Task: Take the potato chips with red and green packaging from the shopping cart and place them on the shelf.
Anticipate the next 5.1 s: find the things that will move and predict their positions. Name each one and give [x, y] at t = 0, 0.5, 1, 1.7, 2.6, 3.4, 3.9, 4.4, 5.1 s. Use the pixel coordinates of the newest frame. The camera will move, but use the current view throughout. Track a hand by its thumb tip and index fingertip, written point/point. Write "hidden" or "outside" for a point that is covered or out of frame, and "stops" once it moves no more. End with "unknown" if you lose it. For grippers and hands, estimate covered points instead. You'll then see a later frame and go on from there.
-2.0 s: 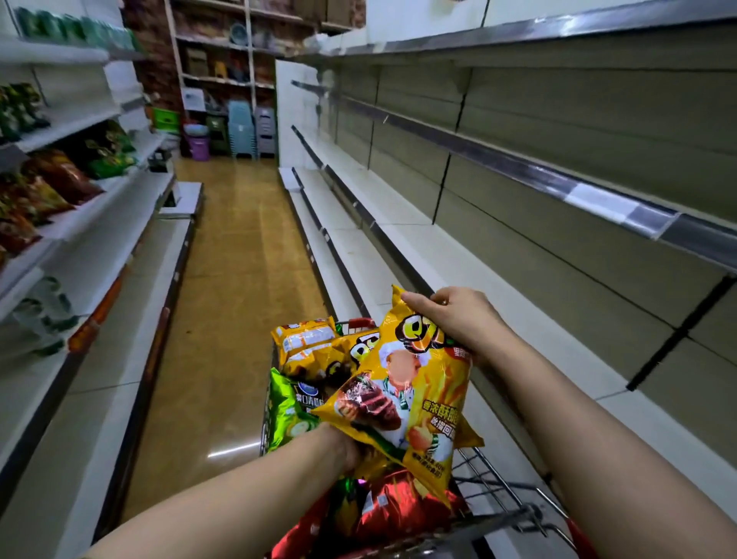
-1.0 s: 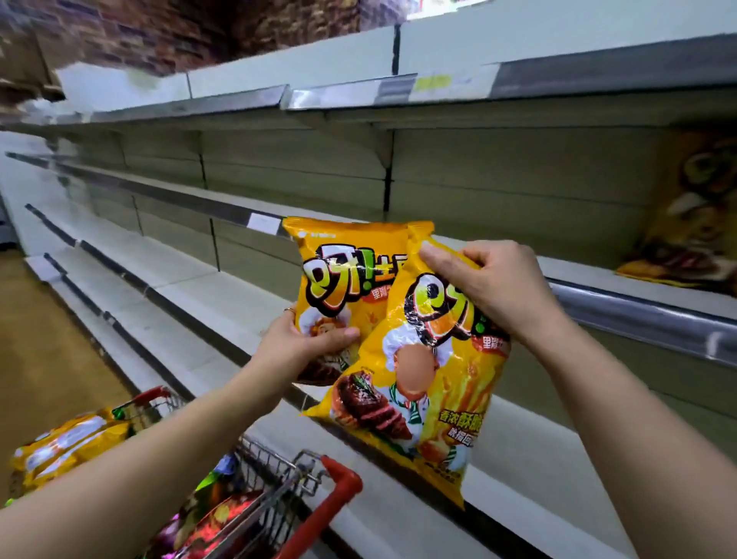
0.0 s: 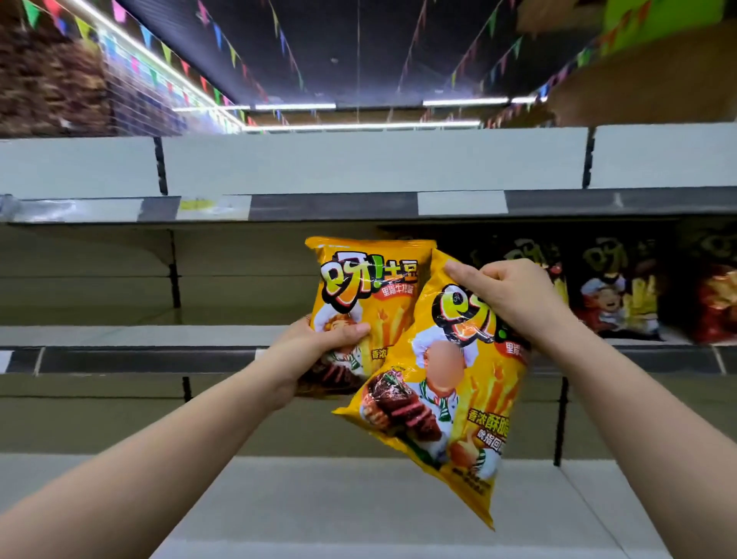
yellow potato snack bag: [443, 386] [492, 344] [482, 342] [456, 342] [376, 333] [308, 273] [325, 266] [337, 261] [321, 281]
yellow potato snack bag: [363, 311] [409, 285] [395, 280] [396, 278] [434, 294] [434, 294] [434, 294] [434, 294] hidden
left hand: [370, 332]/[367, 324] [442, 281]/[417, 291] [428, 281]/[402, 289] [413, 287]/[407, 301] [371, 332]/[355, 315] [291, 284]/[291, 293] unknown
right hand: [446, 261]/[500, 294] [483, 246]/[523, 275] [466, 250]/[497, 279] [440, 253]/[483, 279] [354, 230]/[386, 272] [316, 274]/[323, 272] unknown

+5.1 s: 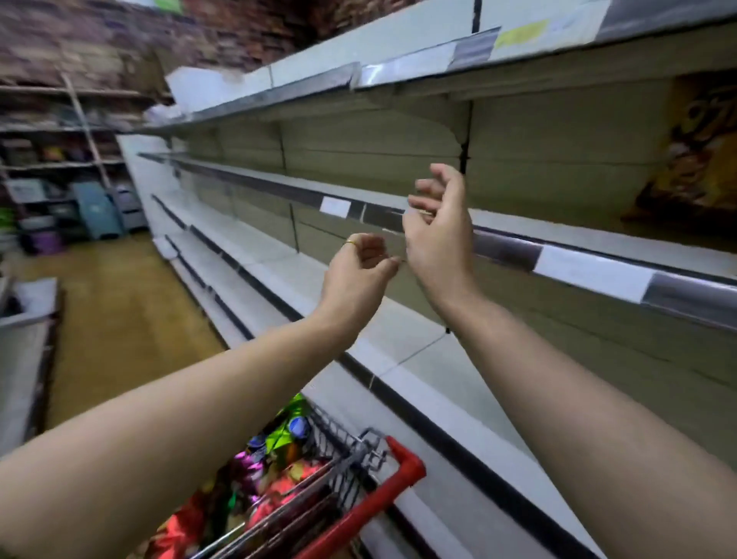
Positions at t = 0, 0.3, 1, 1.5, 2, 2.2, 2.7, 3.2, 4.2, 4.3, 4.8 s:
yellow potato snack bag: hidden hidden [168, 389] [168, 389] [164, 393] [158, 370] [170, 353] [175, 377] [128, 414] [128, 417] [121, 391]
yellow potato snack bag: hidden [160, 385] [160, 385] [160, 385] [160, 385] [160, 385] [160, 385] [160, 385] [160, 385] [161, 385] [162, 331]
left hand: [387, 263]/[380, 246] [220, 320]/[214, 309] [166, 394]/[159, 392] [170, 425]/[158, 428] [169, 429]/[152, 427] [177, 415]/[150, 415] [186, 380]/[149, 390] [197, 421]/[162, 375] [151, 444]/[149, 451] [150, 445]/[148, 454] [143, 423]/[142, 426]
right hand: [407, 211]/[421, 170] [248, 277]/[253, 244] [193, 374]/[199, 350] [187, 436]/[164, 397] [196, 417]/[180, 394] [195, 399]/[190, 383] [198, 372]/[195, 372] [206, 409]/[195, 400] [174, 417]/[154, 392] [179, 412]/[155, 394] [189, 347]/[194, 327]

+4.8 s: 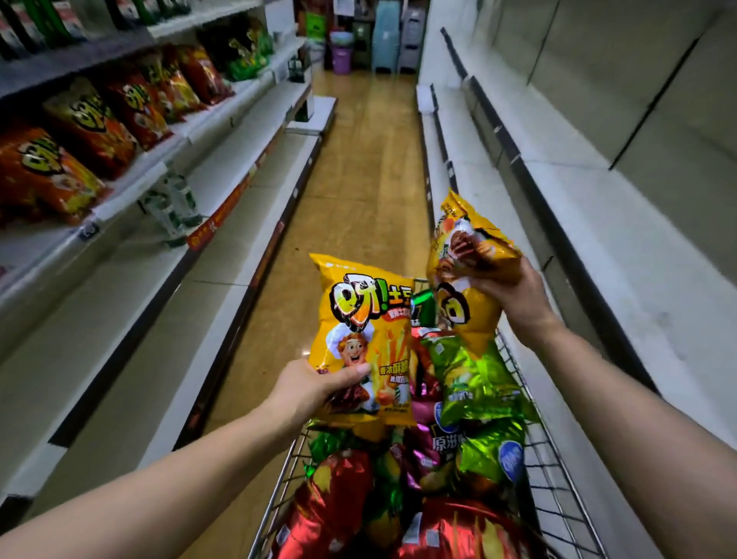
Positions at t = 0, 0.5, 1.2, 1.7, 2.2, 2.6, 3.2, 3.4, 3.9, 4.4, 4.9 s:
yellow potato snack bag: [366, 342] [449, 446] hidden hidden hidden hidden hidden hidden hidden hidden hidden
left hand: [368, 371]/[364, 366] [451, 451]/[443, 395] unknown
right hand: [466, 287]/[478, 247] outside unknown

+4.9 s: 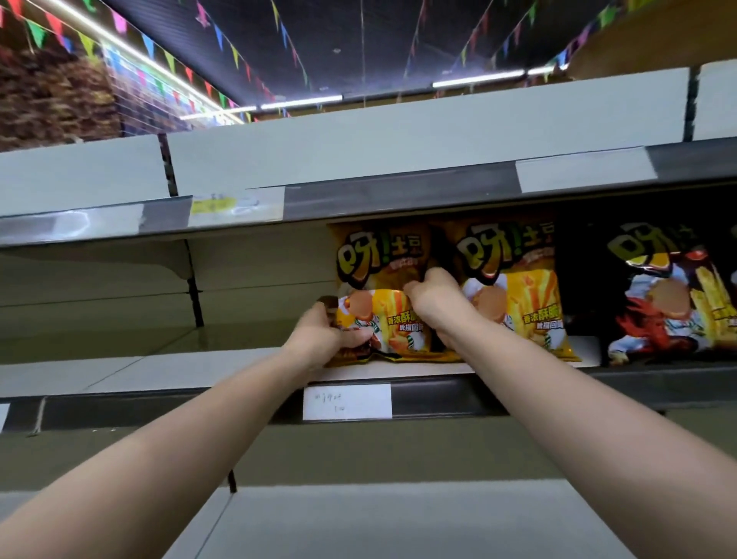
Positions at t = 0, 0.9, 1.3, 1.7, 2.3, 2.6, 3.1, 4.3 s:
yellow potato snack bag: [383, 294] [366, 304] stops
left hand: [373, 335]/[353, 316] [291, 413]/[251, 376] outside unknown
right hand: [410, 281]/[411, 288] [293, 350]/[303, 300] outside outside outside unknown

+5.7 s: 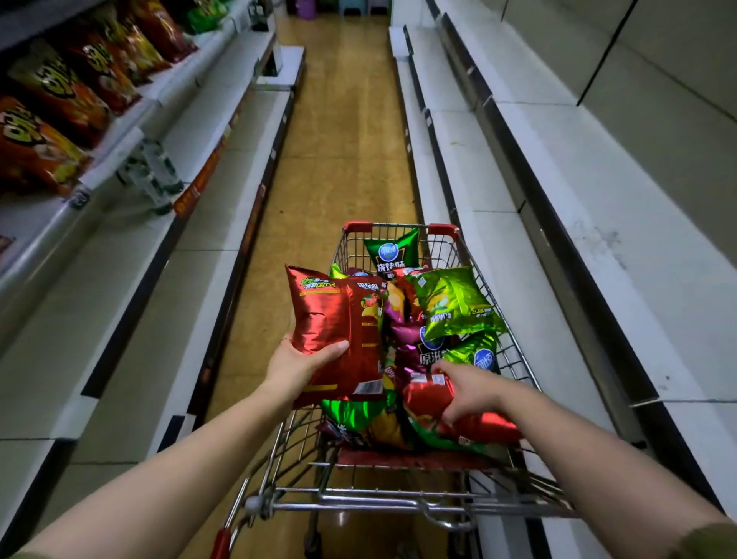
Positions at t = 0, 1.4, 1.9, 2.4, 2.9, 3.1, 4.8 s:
red tomato chip bag: [337, 337] outside hidden hidden hidden hidden hidden
left hand: [349, 345]/[326, 331] outside unknown

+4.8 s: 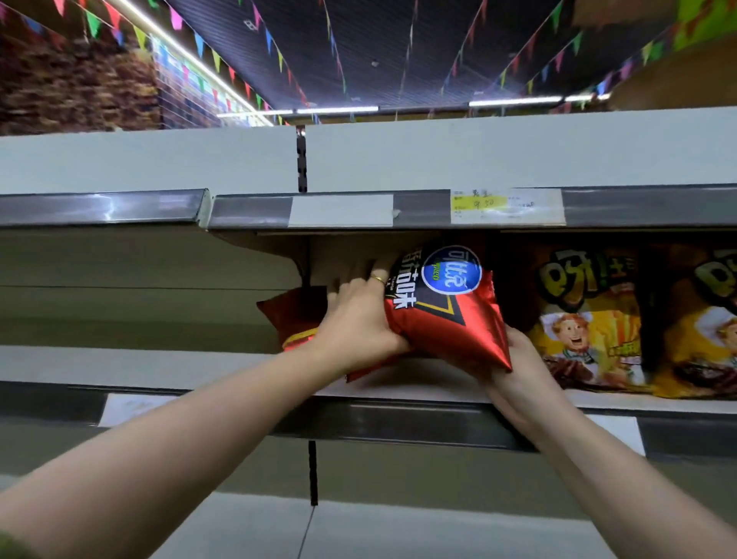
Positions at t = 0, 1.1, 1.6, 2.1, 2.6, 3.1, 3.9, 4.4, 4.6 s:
red tomato chip bag: [299, 317] [299, 317] [299, 317] [299, 317] [299, 317] [293, 324] [388, 308] stops
red tomato chip bag: [432, 309] [396, 319] [444, 298] [443, 287] [450, 289] [444, 279] stops
left hand: [420, 332]/[393, 269] [402, 283]/[394, 306] [433, 292]/[421, 292] [430, 306]/[421, 296] [383, 291]/[374, 271] [265, 328]/[282, 305] [370, 321]/[365, 327] [370, 326]/[354, 295] [376, 298]/[351, 279]
right hand: [443, 359]/[441, 310] [471, 259]/[434, 293] [436, 285]/[450, 283] [435, 304]/[463, 283] [391, 281]/[399, 261] [295, 370]/[311, 338] [428, 335]/[420, 328] [445, 369]/[430, 335] [396, 381]/[414, 332]

